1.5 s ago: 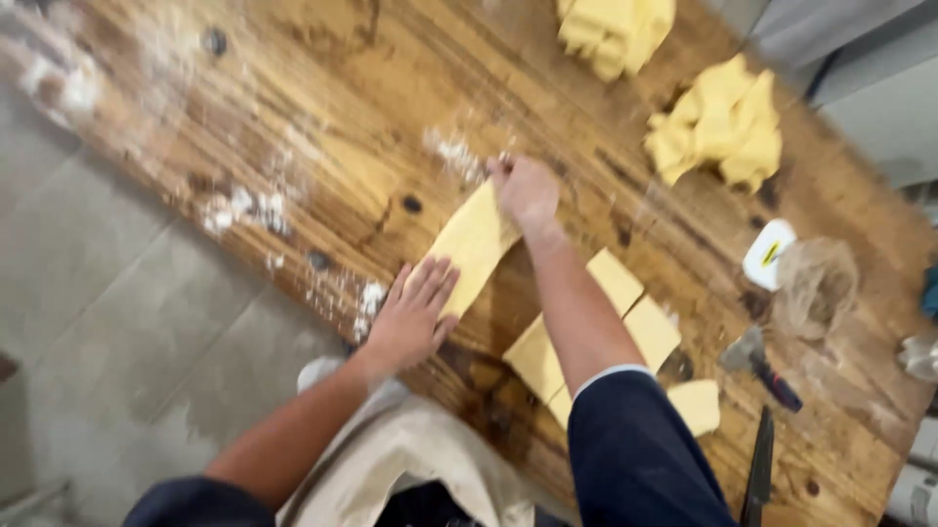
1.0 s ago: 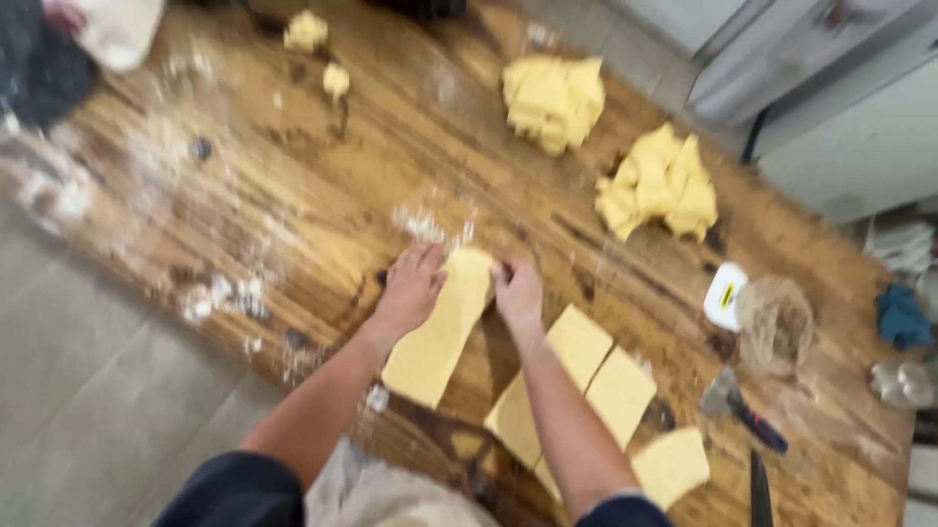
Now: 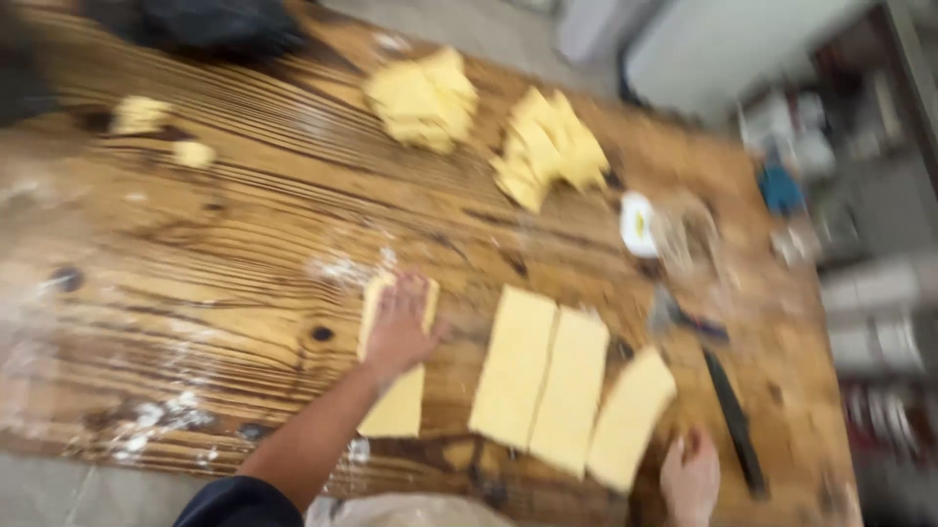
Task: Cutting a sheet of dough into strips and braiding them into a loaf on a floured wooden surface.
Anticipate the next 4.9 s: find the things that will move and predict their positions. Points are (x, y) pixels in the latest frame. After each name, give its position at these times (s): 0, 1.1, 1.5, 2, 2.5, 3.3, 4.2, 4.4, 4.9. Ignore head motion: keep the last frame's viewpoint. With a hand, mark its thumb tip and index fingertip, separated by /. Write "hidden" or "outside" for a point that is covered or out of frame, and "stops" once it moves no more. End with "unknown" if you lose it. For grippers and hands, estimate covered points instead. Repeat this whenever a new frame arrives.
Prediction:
large dark-bladed kitchen knife: (736, 425) (781, 468) (568, 452) (244, 347) (220, 293) (151, 355) (216, 314) (238, 302) (235, 323)
left hand: (446, 322)/(422, 279) (395, 460)/(392, 411) (394, 391)/(394, 344) (375, 329)/(384, 292) (373, 315)/(383, 280) (371, 343)/(383, 304) (382, 337)/(386, 299) (392, 331)/(399, 295) (393, 354)/(403, 318)
right hand: (680, 438)/(696, 430) (740, 469)/(740, 478) (560, 451)/(567, 439) (367, 399)/(383, 345) (368, 387)/(385, 331) (339, 472)/(365, 411) (385, 394)/(405, 341) (382, 395)/(401, 338) (376, 432)/(396, 368)

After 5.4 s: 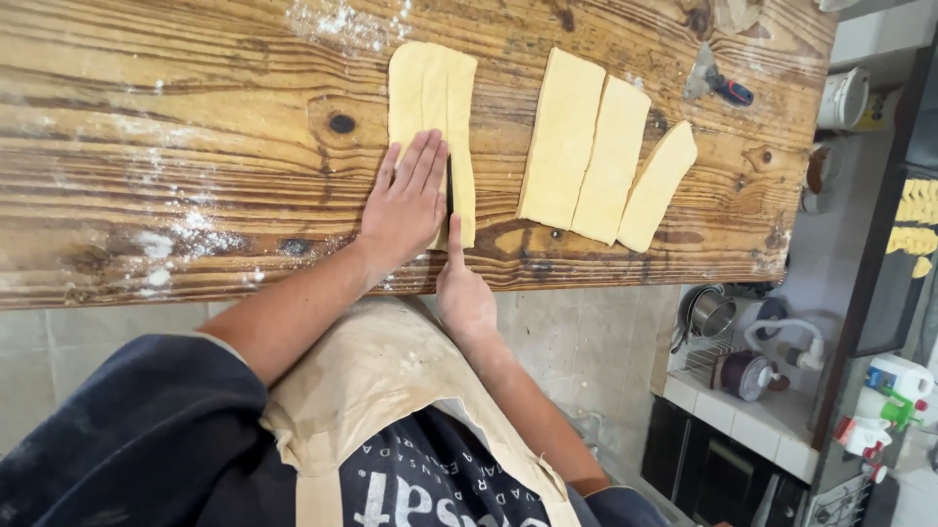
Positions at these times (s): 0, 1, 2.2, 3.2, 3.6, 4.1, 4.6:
large dark-bladed kitchen knife: (450, 208) (574, 165) (549, 186) (579, 120) (581, 147) (567, 173) (632, 184)
left hand: (441, 195)/(444, 148) (553, 136)/(551, 89) (552, 153)/(556, 112) (578, 107)/(582, 66) (579, 132)/(579, 90) (565, 170)/(569, 131) (586, 161)/(588, 117)
right hand: (448, 275)/(459, 216) (565, 203)/(589, 151) (532, 248)/(552, 198) (568, 171)/(588, 117) (568, 212)/(589, 155) (551, 225)/(573, 179) (621, 217)/(645, 172)

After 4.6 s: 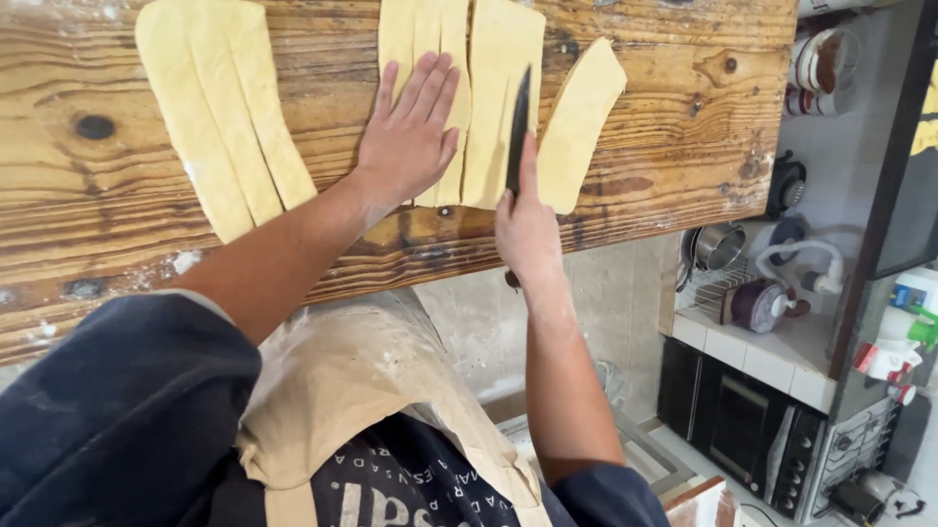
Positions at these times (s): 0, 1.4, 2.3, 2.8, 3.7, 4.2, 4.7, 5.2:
large dark-bladed kitchen knife: (517, 151) (494, 159) (520, 84) (519, 168) (599, 227) (599, 214) (575, 120) (567, 145)
narrow yellow dough sheet with a pointed end: (579, 126) (579, 126) (579, 126) (579, 126) (574, 136) (558, 126) (571, 120) (571, 120)
left hand: (460, 128)/(456, 69) (490, 127)/(493, 76) (515, 72)/(516, 20) (516, 125)/(519, 73) (632, 84)/(641, 42) (558, 45)/(567, 45) (572, 92)/(573, 41) (571, 100)/(575, 49)
right hand: (510, 195)/(533, 132) (488, 228)/(505, 165) (510, 145)/(533, 84) (526, 228)/(533, 167) (587, 249)/(621, 217) (585, 234)/(618, 205) (570, 165)/(591, 110) (564, 202)/(579, 145)

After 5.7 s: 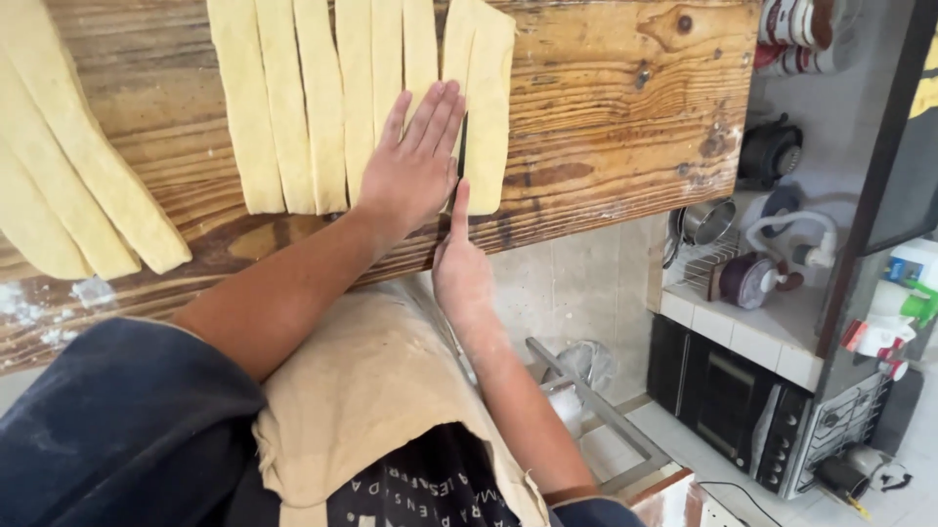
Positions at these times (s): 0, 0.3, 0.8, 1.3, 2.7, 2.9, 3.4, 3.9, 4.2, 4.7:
yellow dough sheet with a rounded corner: (62, 158) (62, 158) (62, 158) (62, 158) (62, 158) (37, 142) outside outside outside outside
large dark-bladed kitchen knife: (462, 168) (475, 187) (492, 112) (488, 141) (574, 182) stops
left hand: (459, 157)/(461, 98) (461, 160)/(461, 100) (479, 93)/(480, 31) (485, 101)/(487, 40) (72, 237)/outside (78, 240)/(15, 219) outside outside (40, 276)/(19, 241) outside
right hand: (451, 242)/(469, 181) (479, 237)/(491, 168) (488, 172)/(507, 100) (488, 216)/(501, 145) (456, 215)/(462, 197) (211, 254)/(219, 204) (49, 304)/outside (140, 235)/(177, 185) (151, 243)/(177, 207) (206, 195)/(232, 164)

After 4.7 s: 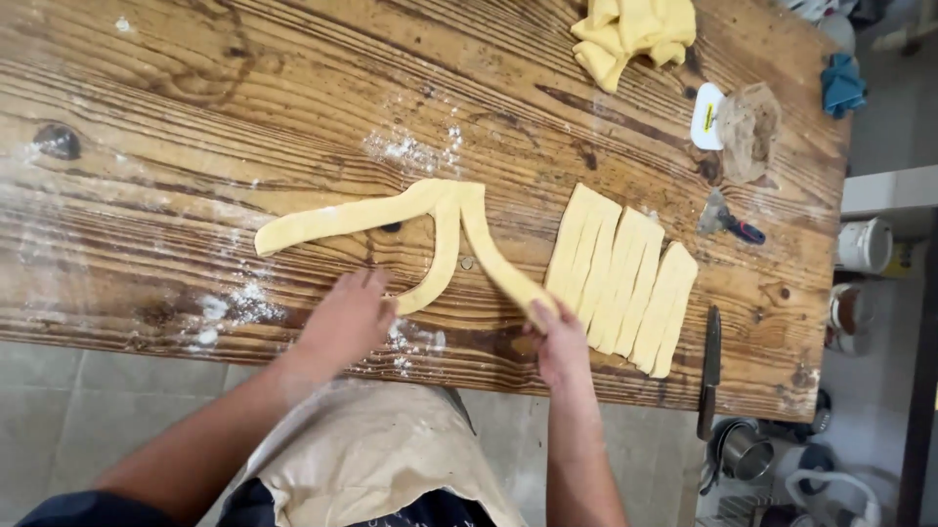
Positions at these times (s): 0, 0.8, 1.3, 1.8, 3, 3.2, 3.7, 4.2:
yellow dough sheet with a rounded corner: (443, 228) (418, 227) (414, 236) (440, 258) (438, 257) (430, 260) (427, 253) (428, 262)
left hand: (397, 312)/(393, 283) (348, 290)/(344, 283) (316, 244)/(290, 209) (435, 333)/(439, 304) (413, 259)/(427, 236) (362, 281)/(353, 248) (385, 339)/(390, 311) (350, 314)/(329, 289)
right hand: (532, 304)/(541, 291) (422, 326)/(437, 320) (387, 292)/(391, 253) (461, 312)/(452, 300) (473, 298)/(487, 278) (391, 349)/(387, 331) (428, 308)/(426, 269) (474, 338)/(467, 302)

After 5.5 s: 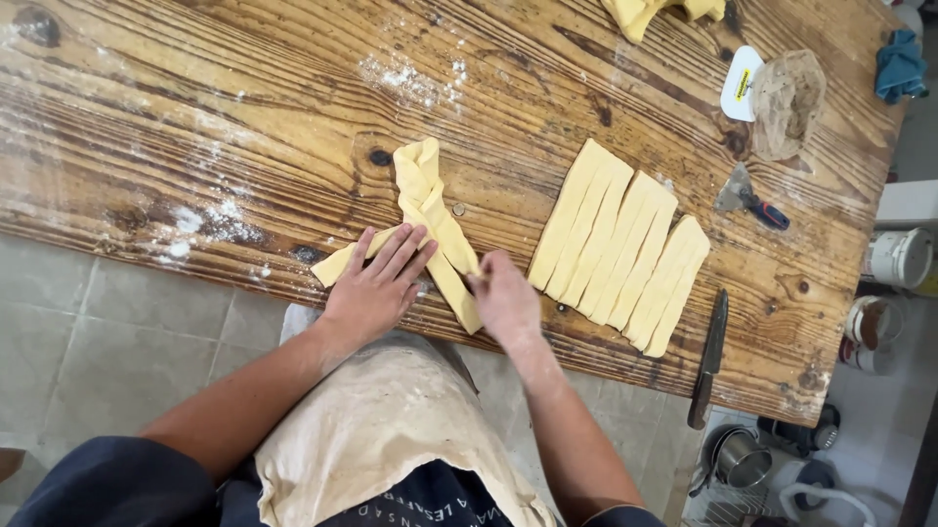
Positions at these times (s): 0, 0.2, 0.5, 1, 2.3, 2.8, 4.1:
yellow dough sheet with a rounded corner: (425, 217) (425, 216) (420, 227) (420, 237) (432, 235) stops
left hand: (418, 287)/(435, 246) (414, 277)/(423, 259) (361, 277)/(342, 242) (427, 316)/(432, 300) (445, 314)/(451, 278) (404, 306)/(391, 280) (436, 356)/(441, 341)
right hand: (472, 281)/(486, 273) (469, 274)/(487, 257) (406, 315)/(400, 283) (455, 312)/(467, 282) (486, 284)/(493, 258) (441, 329)/(427, 316) (453, 316)/(439, 311)

